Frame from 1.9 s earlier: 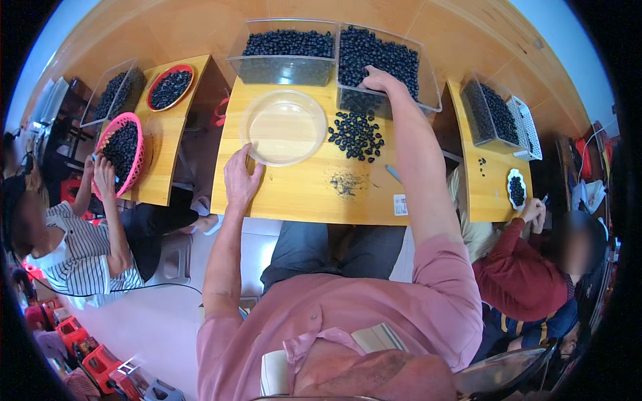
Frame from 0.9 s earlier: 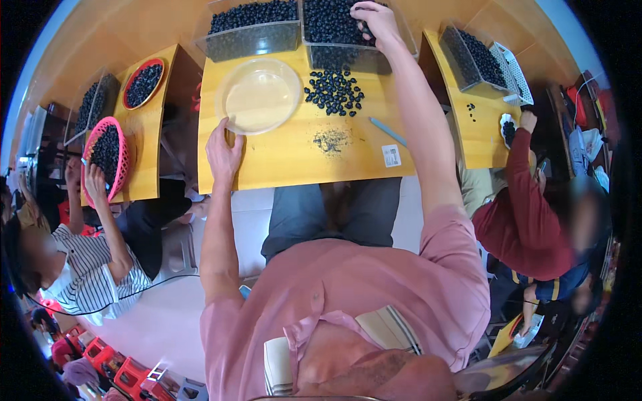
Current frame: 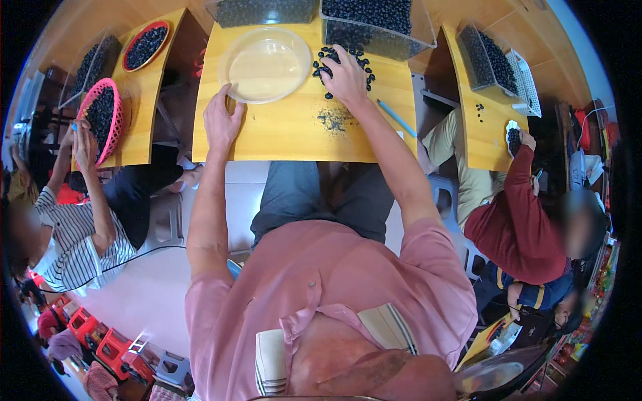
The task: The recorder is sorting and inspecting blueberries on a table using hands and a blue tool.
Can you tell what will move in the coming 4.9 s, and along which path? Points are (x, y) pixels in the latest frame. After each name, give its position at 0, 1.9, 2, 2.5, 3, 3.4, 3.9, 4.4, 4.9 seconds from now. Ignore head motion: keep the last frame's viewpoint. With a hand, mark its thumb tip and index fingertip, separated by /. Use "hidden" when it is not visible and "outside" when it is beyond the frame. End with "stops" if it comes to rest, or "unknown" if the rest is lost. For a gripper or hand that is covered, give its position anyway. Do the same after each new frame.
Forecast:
left hand: (240, 102)/(228, 84) (232, 91)/(222, 75) (231, 93)/(220, 77) (231, 91)/(211, 73) (126, 180)/(138, 200) (99, 314)/(130, 329) unknown
right hand: (325, 72)/(325, 62) (396, 278)/(405, 274) (403, 269)/(413, 267) (414, 226)/(407, 234) (467, 363)/(460, 353) (478, 358)/(471, 350) unknown

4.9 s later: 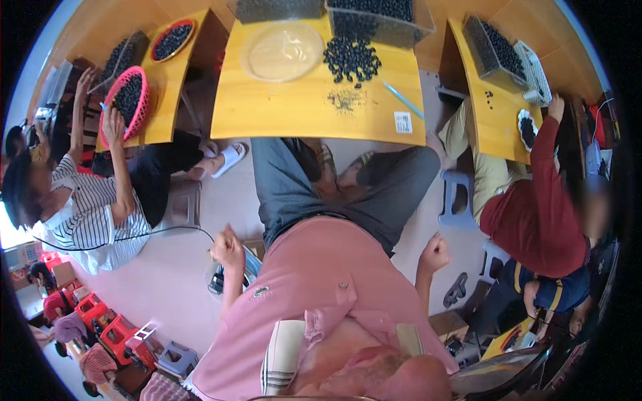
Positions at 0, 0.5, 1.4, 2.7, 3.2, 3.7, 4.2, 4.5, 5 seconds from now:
left hand: (226, 225)/(229, 239) (336, 132)/(322, 143) (294, 187)/(286, 168) (321, 196)/(321, 189) (327, 197)/(328, 189) stops
right hand: (438, 232)/(433, 241) (457, 179)/(459, 191) (386, 208)/(404, 187) (326, 185)/(325, 178) (333, 189)/(336, 183) (332, 185)/(331, 180) (334, 189)/(331, 179) (339, 174)/(338, 152) (337, 163)/(348, 144)

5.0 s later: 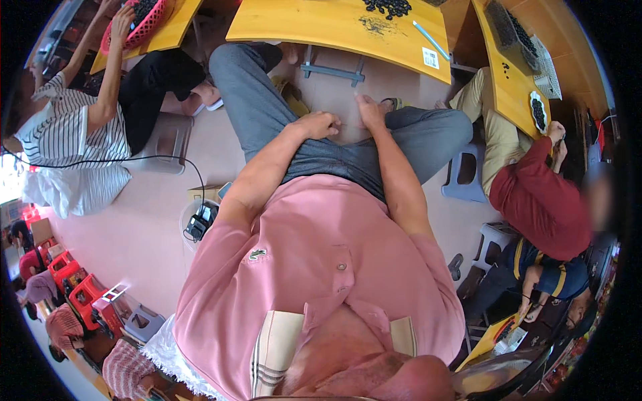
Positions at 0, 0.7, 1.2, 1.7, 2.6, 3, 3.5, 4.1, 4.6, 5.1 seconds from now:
blue pen-shaped tool: (431, 40) (431, 40) (431, 40) (431, 40) (429, 46) (426, 44) (413, 32) (419, 31) (413, 19) (389, 18)
left hand: (336, 133)/(339, 123) (350, 131)/(352, 124) (338, 131)/(341, 124) (350, 95)/(347, 96) (373, 20)/(368, 15) (371, 19)/(367, 14) (361, 16)/(360, 11) (362, 13)/(361, 9) (363, 14)/(362, 9) (371, 18)/(370, 11)
right hand: (352, 103)/(364, 89) (357, 123)/(365, 122) (343, 132)/(350, 130) (374, 79)/(373, 74) (426, 50)/(429, 48) (422, 47)/(424, 45) (406, 39)/(414, 33) (416, 37)/(420, 34) (413, 26)/(415, 18) (393, 29)/(392, 18)

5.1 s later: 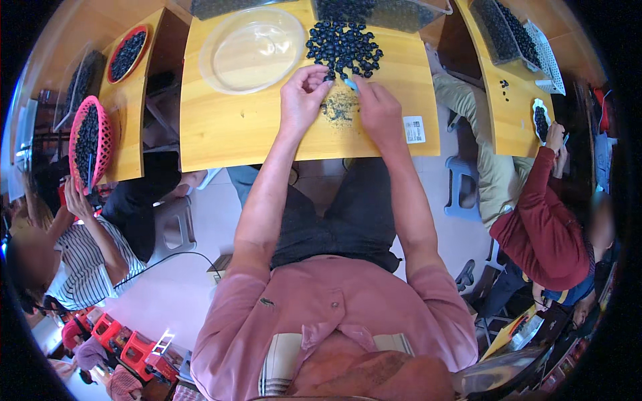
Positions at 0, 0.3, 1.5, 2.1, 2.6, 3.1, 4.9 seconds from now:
blue pen-shaped tool: (353, 86) (348, 87) (347, 87) (352, 82) (351, 81) (358, 80) (404, 75)
dark blueberry: (329, 77) (331, 81) (332, 83) (329, 76) (244, 28) stops
left hand: (331, 83)/(328, 72) (333, 86)/(328, 70) (331, 88)/(321, 70) (327, 84)/(326, 76) (400, 198)/(412, 181) (416, 331)/(439, 313) (407, 264)/(414, 252)
right hand: (361, 93)/(357, 79) (358, 95)/(354, 83) (358, 98)/(352, 84) (364, 94)/(358, 80) (361, 92)/(357, 80) (365, 89)/(362, 78) (397, 79)/(401, 70)

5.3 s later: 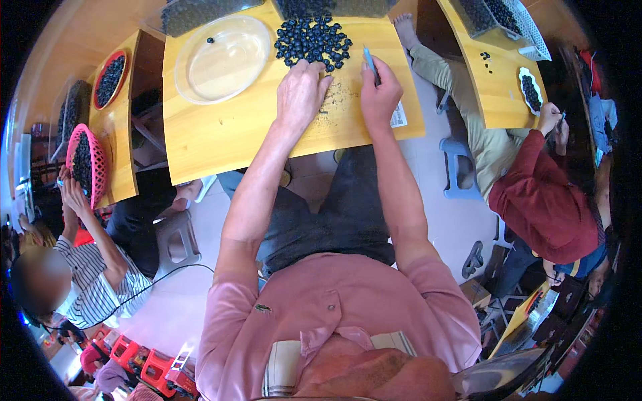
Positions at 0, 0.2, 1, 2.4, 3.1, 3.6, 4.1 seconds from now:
blue pen-shaped tool: (370, 61) (364, 65) (335, 80) (345, 73) (328, 83) (328, 83) (336, 78)
left hand: (329, 79)/(322, 72) (332, 80)/(324, 76) (321, 87)/(314, 80) (319, 86)/(316, 76) (318, 86)/(313, 70) stops

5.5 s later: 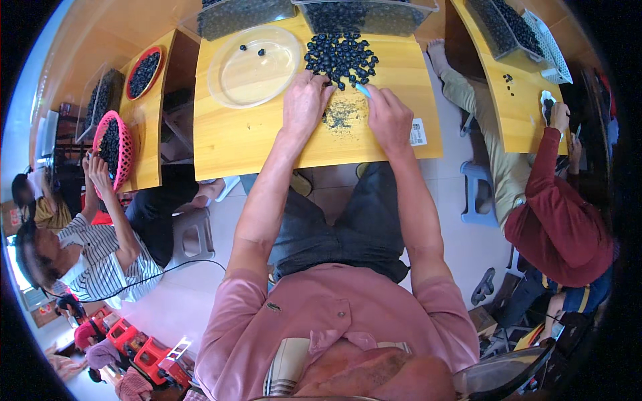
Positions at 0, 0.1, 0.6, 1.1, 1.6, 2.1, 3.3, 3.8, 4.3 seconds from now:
blue pen-shaped tool: (363, 90) (363, 90) (362, 91) (355, 97) (351, 98) (355, 94) stops
dark blueberry: (327, 84) (328, 84) (331, 90) (336, 93) (340, 95) (336, 93) (269, 54) stops
dark blueberry: hidden hidden hidden hidden hidden hidden (318, 79) (317, 82) (324, 93)
left hand: (331, 88)/(325, 80) (330, 89)/(324, 80) (336, 93)/(332, 85) (340, 98)/(334, 83) (342, 100)/(337, 85) (337, 98)/(329, 79) (323, 84)/(313, 79) (322, 86)/(316, 81) (318, 86)/(319, 76)

